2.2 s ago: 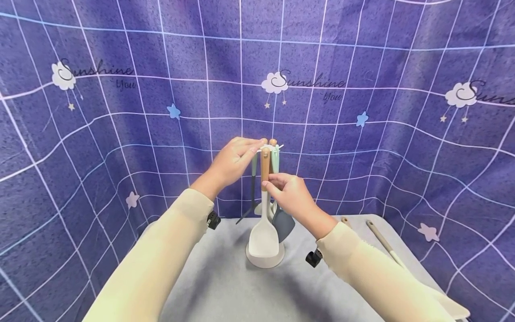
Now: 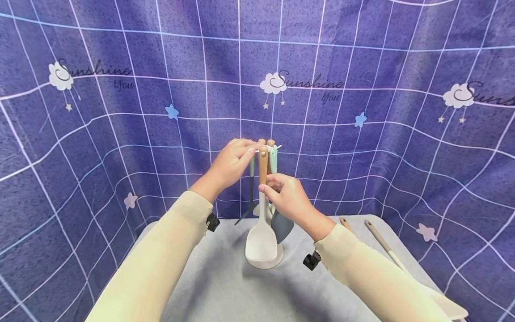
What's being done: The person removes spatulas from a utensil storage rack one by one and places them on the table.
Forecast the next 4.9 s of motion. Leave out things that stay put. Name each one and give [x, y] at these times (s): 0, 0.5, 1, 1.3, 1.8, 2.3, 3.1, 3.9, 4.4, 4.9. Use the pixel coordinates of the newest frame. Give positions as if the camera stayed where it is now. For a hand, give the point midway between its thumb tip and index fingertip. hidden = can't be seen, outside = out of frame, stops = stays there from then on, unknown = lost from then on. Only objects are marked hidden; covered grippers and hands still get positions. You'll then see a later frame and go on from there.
white spatula with wooden handle: [262, 208] [268, 207] [294, 190] [310, 184] [324, 195] [332, 213] [339, 240] [340, 258] stops
right hand: [255, 184] [262, 180] [288, 162] [304, 154] [318, 162] [323, 183] [328, 214] [328, 236] [329, 239] [329, 242]

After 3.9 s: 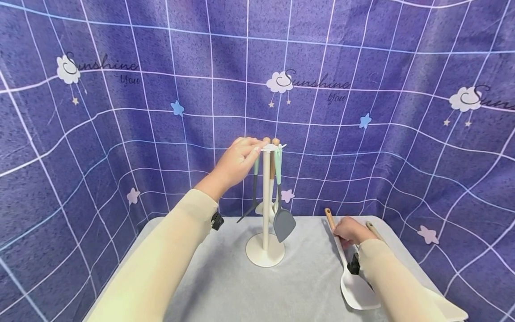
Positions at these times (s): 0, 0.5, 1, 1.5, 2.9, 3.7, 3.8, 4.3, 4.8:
right hand: [330, 235] [331, 239] [331, 241] [331, 243] [277, 141] [271, 142] [270, 143] [270, 147] [269, 147]

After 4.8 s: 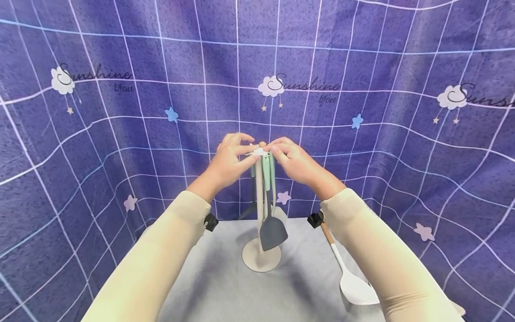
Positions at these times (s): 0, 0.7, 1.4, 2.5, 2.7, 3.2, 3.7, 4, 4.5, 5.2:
dark gray spatula with mint handle: [269, 204] [269, 204] [269, 204] [269, 204] [258, 202] [257, 203] [254, 203] [253, 204] stops
right hand: [262, 150] [260, 151] [259, 151] [259, 176] [257, 178] [254, 180] [251, 180] stops

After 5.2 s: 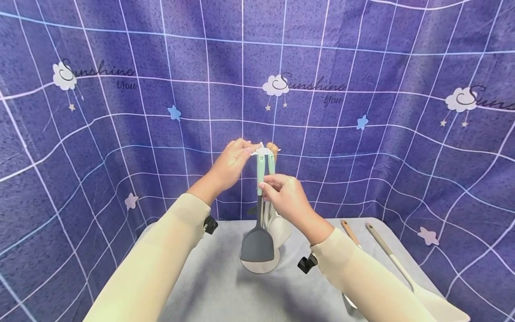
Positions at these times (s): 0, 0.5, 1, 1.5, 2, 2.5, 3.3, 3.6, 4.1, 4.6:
dark gray spatula with mint handle: [259, 211] [272, 210] [297, 203] [312, 206] [310, 225] [308, 245] [308, 259] stops
right hand: [255, 183] [268, 179] [295, 169] [308, 175] [302, 196] [297, 216] [298, 234] [300, 238] [302, 241] [296, 232]

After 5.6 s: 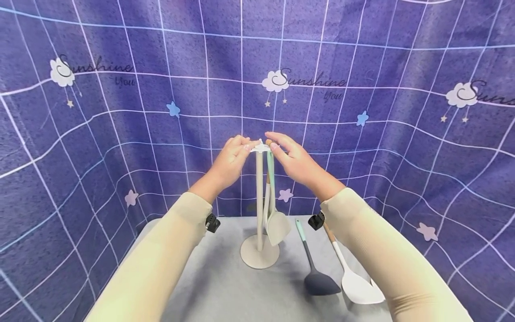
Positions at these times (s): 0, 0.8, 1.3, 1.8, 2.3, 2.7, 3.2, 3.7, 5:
left hand: [250, 144] [250, 145] [250, 143] [248, 142] [250, 146] [248, 143] [246, 141] [247, 142] [245, 157]
right hand: [263, 139] [262, 145] [262, 148] [261, 149] [259, 149] [261, 147] [261, 148] [261, 149] [249, 148]

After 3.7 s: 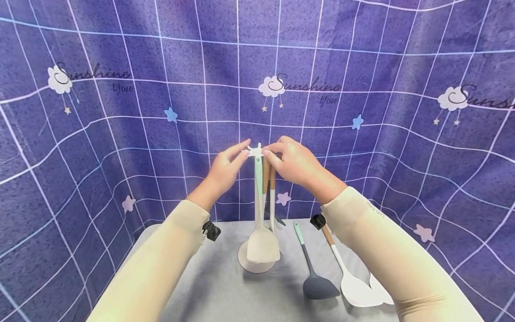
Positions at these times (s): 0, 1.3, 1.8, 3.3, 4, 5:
cream spatula with mint handle: [261, 211] [261, 211] [268, 208] [268, 213] [262, 219] [194, 232]
left hand: [244, 146] [243, 161] [260, 184] [259, 192] [252, 197] [190, 203]
right hand: [259, 152] [246, 152] stops

